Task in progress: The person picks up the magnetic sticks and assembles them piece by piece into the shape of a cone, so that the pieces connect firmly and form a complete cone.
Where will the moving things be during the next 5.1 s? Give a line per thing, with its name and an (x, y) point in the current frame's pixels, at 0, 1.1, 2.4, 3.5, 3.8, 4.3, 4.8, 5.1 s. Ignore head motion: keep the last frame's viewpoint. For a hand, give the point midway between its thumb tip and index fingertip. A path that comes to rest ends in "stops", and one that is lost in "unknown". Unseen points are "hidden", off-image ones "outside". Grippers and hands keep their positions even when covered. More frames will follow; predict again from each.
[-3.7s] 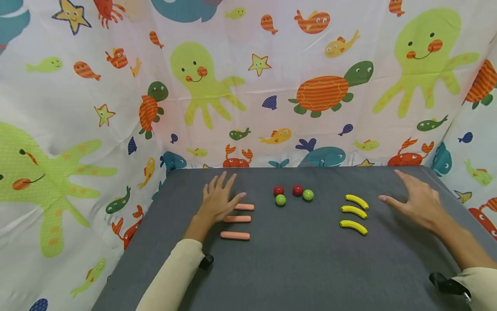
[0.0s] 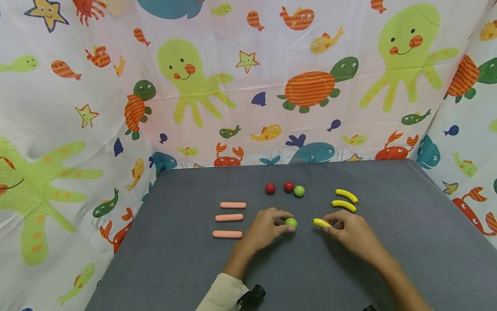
green magnetic ball: (291, 224) (299, 229) (301, 230) (302, 231) (305, 230) (306, 231) (306, 236) (307, 237)
curved yellow magnetic stick: (326, 225) (319, 232) (316, 241) (309, 250) (304, 245) (295, 242) (295, 243) hidden
left hand: (295, 223) (303, 227) (301, 229) (302, 232) (305, 239) (299, 236) (305, 237) (306, 237)
right hand: (324, 225) (316, 232) (313, 236) (302, 226) (304, 226) (306, 229) (309, 231) (318, 218)

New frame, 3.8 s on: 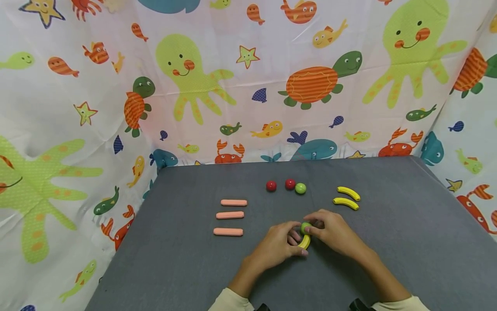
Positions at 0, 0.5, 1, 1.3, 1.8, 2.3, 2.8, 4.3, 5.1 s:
green magnetic ball: (306, 228) (308, 229) (307, 235) (308, 236) stops
curved yellow magnetic stick: (346, 202) (346, 202) (346, 202) (346, 202) (344, 201) (344, 202) (344, 208) (325, 220) (320, 224)
right hand: (305, 224) (307, 227) (310, 229) (319, 216) (337, 197) (340, 199) (341, 204) (324, 216) (318, 219)

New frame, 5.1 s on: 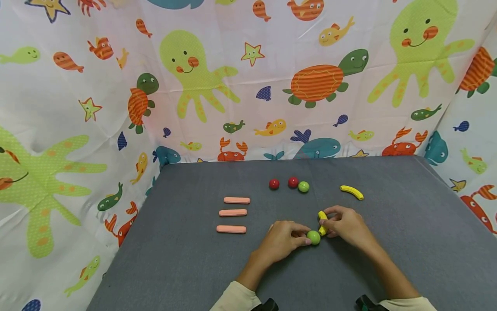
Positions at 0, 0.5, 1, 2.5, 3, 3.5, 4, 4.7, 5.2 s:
green magnetic ball: (313, 238) (313, 237) (313, 236) (322, 233) stops
curved yellow magnetic stick: hidden hidden (297, 240) (321, 251) stops
curved yellow magnetic stick: (324, 223) (323, 224) (321, 223) (311, 219) stops
left hand: (313, 235) (312, 235) (299, 237) (317, 254) (303, 213) (281, 182) (275, 178) (277, 182) (281, 184)
right hand: (322, 218) (321, 218) (320, 219) (311, 216) stops

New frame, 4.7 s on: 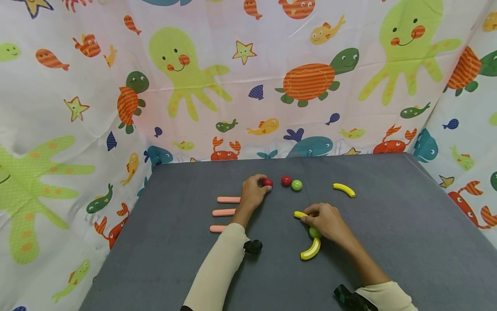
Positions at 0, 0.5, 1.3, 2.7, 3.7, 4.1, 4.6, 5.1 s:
green magnetic ball: (315, 232) (315, 232) (315, 232) (315, 232) (315, 232) (315, 232) (315, 232) (317, 243)
red magnetic ball: (268, 183) (271, 185) (279, 198) (290, 211) (292, 212) (289, 213) (289, 213) (304, 214)
curved yellow magnetic stick: (306, 217) (306, 217) (308, 215) (308, 216) (308, 217) (311, 220) (314, 224) (318, 229)
left hand: (270, 181) (274, 183) (283, 197) (292, 209) (296, 220) (304, 244) (302, 246) (296, 243)
right hand: (303, 217) (303, 217) (305, 213) (304, 213) (303, 210) (291, 205) (291, 208) (304, 209)

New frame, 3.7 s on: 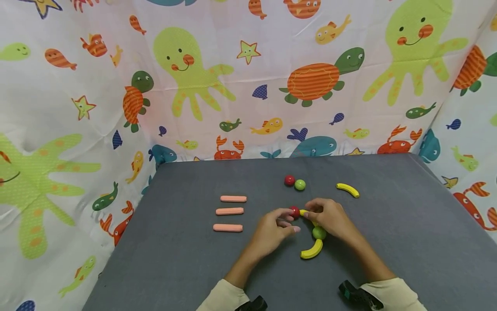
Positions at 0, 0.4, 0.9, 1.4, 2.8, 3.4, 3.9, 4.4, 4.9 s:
green magnetic ball: (319, 232) (318, 232) (318, 232) (320, 243) (294, 239) (283, 232) (278, 229) hidden hidden
red magnetic ball: (295, 212) (291, 212) (292, 212) (307, 214) (318, 224) (314, 231) (311, 232) stops
curved yellow magnetic stick: (314, 251) (313, 250) (313, 250) (305, 253) (280, 230) (276, 219) (274, 215) stops
curved yellow magnetic stick: (311, 217) (313, 220) (317, 224) (321, 228) (311, 240) (300, 241) stops
left hand: (299, 219) (307, 244) (305, 246) (299, 243) (280, 218) (279, 209) (280, 204) (300, 216) (311, 227)
right hand: (305, 210) (294, 205) (294, 207) (307, 209) (316, 221) (314, 230) (311, 232) (318, 217) (328, 194)

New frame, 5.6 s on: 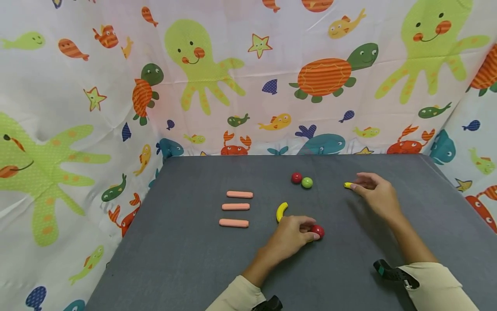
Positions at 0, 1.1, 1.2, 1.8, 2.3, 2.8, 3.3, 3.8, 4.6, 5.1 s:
curved yellow magnetic stick: (353, 187) (354, 190) (354, 190) (353, 197) (345, 204) (332, 216) (329, 218) (329, 219) (328, 218) (325, 214)
left hand: (319, 228) (318, 230) (318, 230) (320, 231) (320, 229) (321, 230) (321, 230) (321, 230) (289, 206) (288, 212)
right hand: (353, 179) (355, 188) (354, 189) (352, 197) (345, 201) (331, 212) (328, 214) stops

